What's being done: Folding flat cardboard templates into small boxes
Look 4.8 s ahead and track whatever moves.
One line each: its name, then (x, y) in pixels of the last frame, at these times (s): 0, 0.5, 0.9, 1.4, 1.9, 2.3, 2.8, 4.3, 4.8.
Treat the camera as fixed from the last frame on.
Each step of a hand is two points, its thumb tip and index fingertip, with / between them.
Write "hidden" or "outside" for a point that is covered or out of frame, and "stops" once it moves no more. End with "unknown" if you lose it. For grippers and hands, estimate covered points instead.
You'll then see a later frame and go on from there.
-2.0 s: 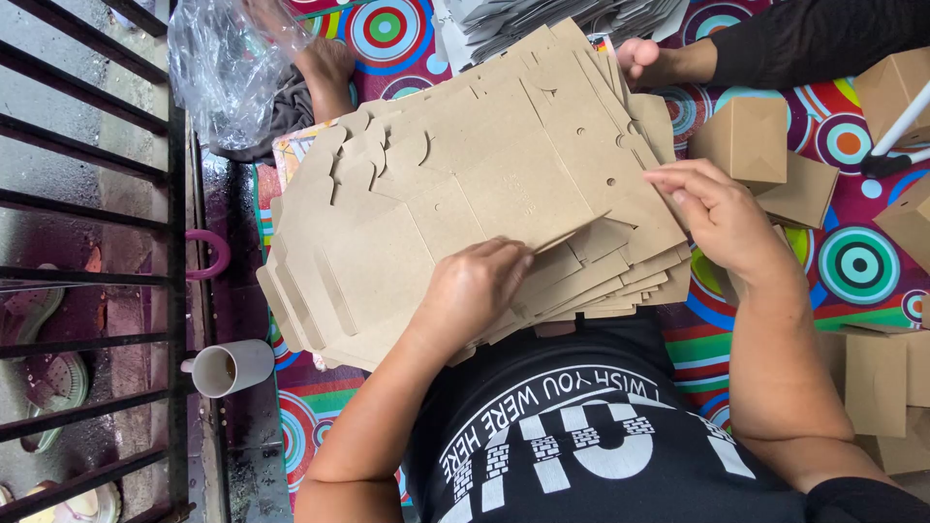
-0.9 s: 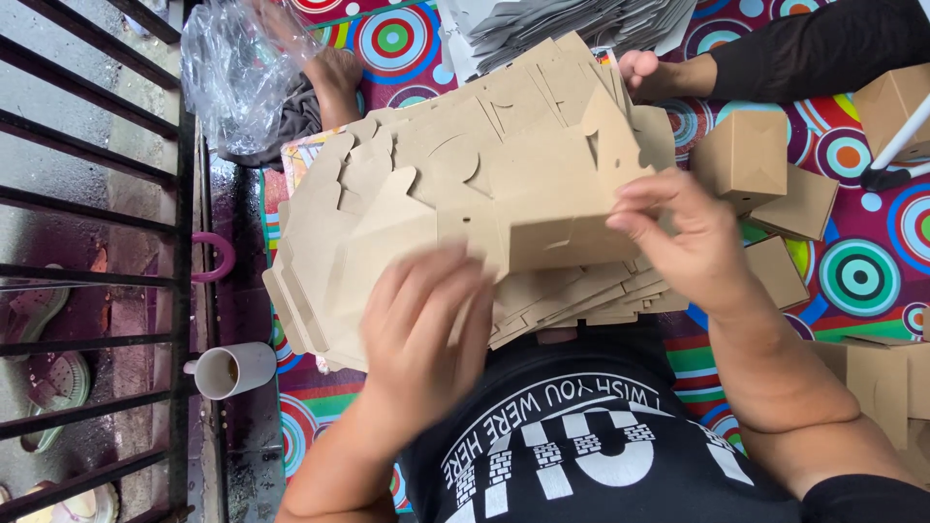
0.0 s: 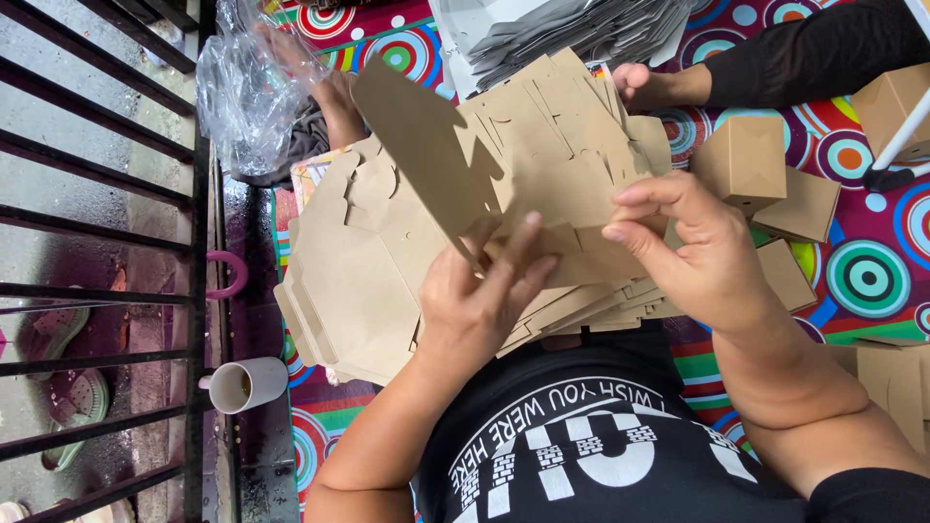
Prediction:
brown cardboard box template: (509, 196) (503, 198) (458, 273) (540, 259) (539, 256) (546, 271) (553, 267) (559, 291) (556, 300)
left hand: (550, 256)/(532, 222) (466, 280)/(474, 287) (459, 290)/(474, 255) (543, 308)/(565, 285) (417, 370)/(458, 381) (544, 295)/(522, 260) (530, 288)/(516, 319) (423, 327)/(479, 283) (545, 319)/(517, 276)
right hand: (612, 229)/(623, 200) (613, 330)/(629, 265) (635, 280)/(645, 192) (591, 317)/(557, 261) (567, 255)/(572, 213) (564, 267)/(568, 231) (599, 225)/(608, 162) (594, 355)/(560, 261) (582, 364)/(554, 268)

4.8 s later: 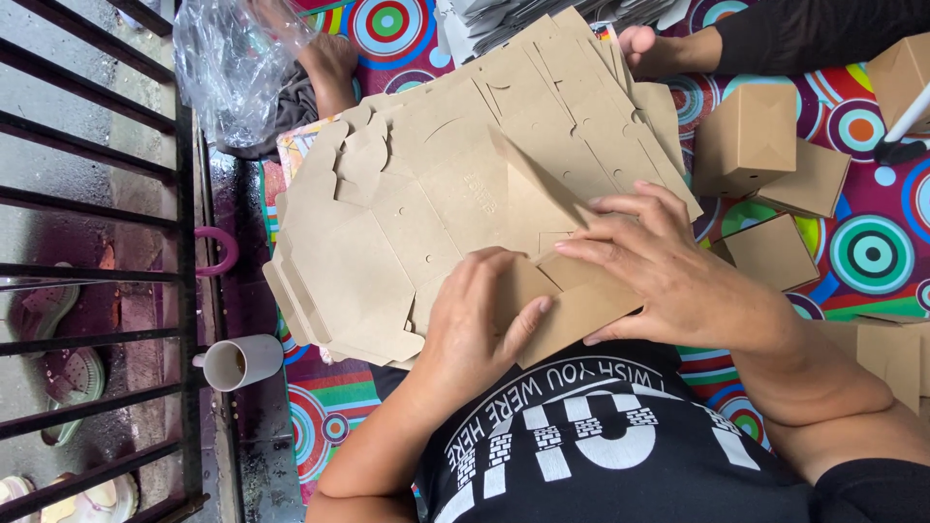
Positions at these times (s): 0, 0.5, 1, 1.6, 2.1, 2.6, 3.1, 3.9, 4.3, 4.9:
brown cardboard box template: (559, 283) (587, 210) (494, 189) (526, 194) (489, 224) (512, 231) (503, 236) (515, 281) (525, 275) (522, 286)
left hand: (548, 304)/(518, 258) (454, 282)/(406, 233) (413, 256)/(481, 199) (450, 256)/(520, 210) (454, 253)/(538, 205) (460, 244)/(549, 218) (474, 262)/(523, 220) (576, 322)/(480, 245) (573, 323)/(479, 256) (573, 353)/(442, 225)
right hand: (585, 349)/(558, 249) (572, 304)/(619, 189) (569, 290)/(599, 245) (616, 230)/(632, 183) (561, 267)/(596, 187) (579, 273)/(603, 220) (599, 324)/(598, 250) (579, 263)/(560, 260) (602, 226)/(567, 238) (609, 267)/(597, 196)

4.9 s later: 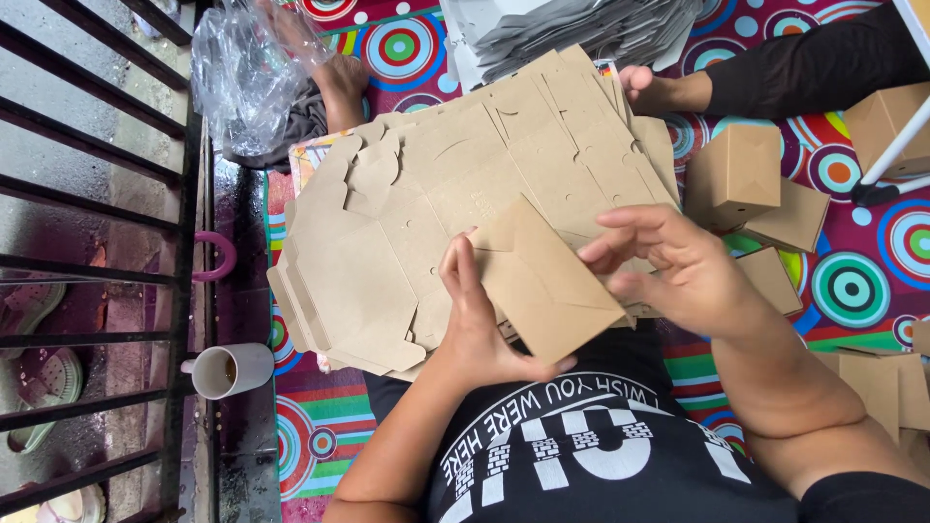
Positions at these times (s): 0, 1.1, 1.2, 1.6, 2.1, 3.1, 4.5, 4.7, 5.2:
brown cardboard box template: (546, 280) (540, 245) (539, 246) (544, 258) (892, 239) stops
brown cardboard box template: (450, 206) (450, 206) (450, 206) (450, 206) (450, 206) (467, 216) (483, 235) (480, 235) (496, 231)
left hand: (572, 368)/(455, 236) (525, 308)/(439, 233) (530, 309)/(442, 235) (536, 315)/(436, 226) (542, 310)/(526, 250) (522, 318)/(513, 259) (516, 276)/(514, 286) (510, 279)/(511, 274) (463, 315)/(422, 282)
right hand: (610, 284)/(601, 217) (557, 313)/(570, 221) (553, 314)/(569, 222) (586, 268)/(605, 191) (916, 259)/(801, 132) (609, 244)/(627, 222) (572, 263)/(575, 259) (573, 258)/(571, 241) (655, 214)/(658, 196)

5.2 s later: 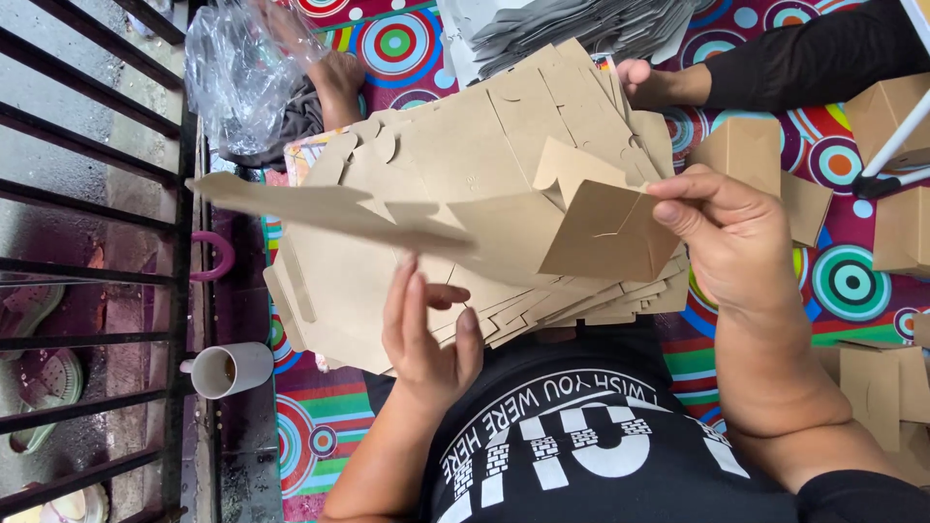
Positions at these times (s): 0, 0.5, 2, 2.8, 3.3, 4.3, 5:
brown cardboard box template: (487, 232) (519, 214) (510, 287) (568, 275) (561, 297) (576, 274) (583, 285)
left hand: (460, 313)/(417, 281) (533, 253)/(508, 245) (521, 303)/(542, 291) (542, 317)/(517, 339) (555, 305)/(539, 320) (532, 302)/(512, 265) (548, 294)/(526, 250)
right hand: (654, 207)/(657, 188) (608, 229)/(599, 219) (576, 314)/(581, 288) (640, 231)/(651, 183) (595, 312)/(568, 281) (605, 349)/(593, 245) (600, 359)/(580, 260)

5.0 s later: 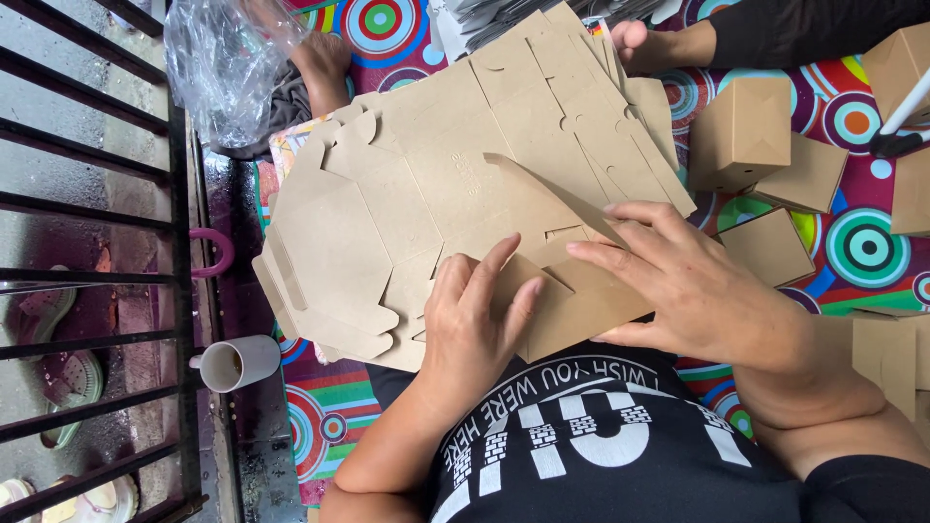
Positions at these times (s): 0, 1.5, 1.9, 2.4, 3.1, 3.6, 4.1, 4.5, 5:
brown cardboard box template: (567, 276) (568, 268) (564, 267) (566, 198) (491, 190) (508, 199) (507, 204) (502, 206) (495, 215)
left hand: (537, 281)/(512, 237) (530, 262)/(520, 262) (539, 262)/(524, 266) (449, 268)/(413, 222) (402, 267)/(477, 223) (438, 257)/(514, 219) (439, 251)/(524, 221) (445, 257)/(520, 219) (461, 275)/(531, 230)
right hand: (595, 343)/(570, 245) (585, 338)/(576, 220) (582, 336)/(568, 229) (578, 290)/(628, 195) (696, 223)/(718, 189) (575, 256)/(561, 227) (558, 267)/(563, 222) (550, 271)/(566, 228) (565, 298)/(573, 243)

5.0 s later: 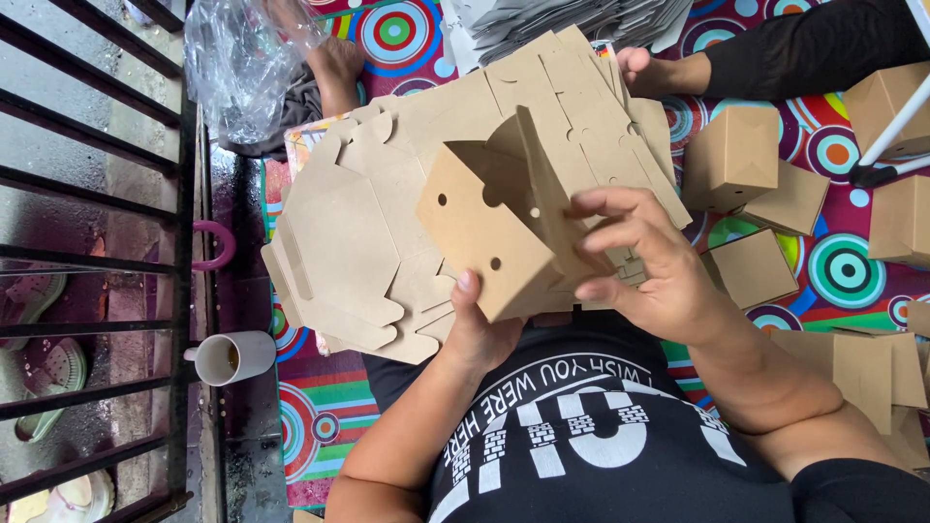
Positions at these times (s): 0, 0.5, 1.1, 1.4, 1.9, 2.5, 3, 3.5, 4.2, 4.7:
brown cardboard box template: (506, 218) (520, 243) (551, 262) (546, 270) (549, 278) (553, 272) (545, 273) (548, 276) (534, 236) (535, 237)
left hand: (471, 273)/(536, 236) (555, 345)/(422, 242) (563, 349)/(480, 247) (563, 348)/(491, 253) (576, 348)/(505, 250) (575, 349)/(508, 254) (577, 338)/(486, 251) (520, 337)/(468, 209) (512, 297)/(448, 212) (520, 298)/(448, 220)
right hand: (570, 297)/(580, 245) (619, 289)/(631, 204) (653, 193)/(639, 175) (627, 211)/(599, 209) (598, 259)/(571, 242) (615, 242)/(576, 256) (586, 280)/(583, 240) (602, 342)/(562, 225) (539, 292)/(559, 197) (525, 292)/(548, 199)

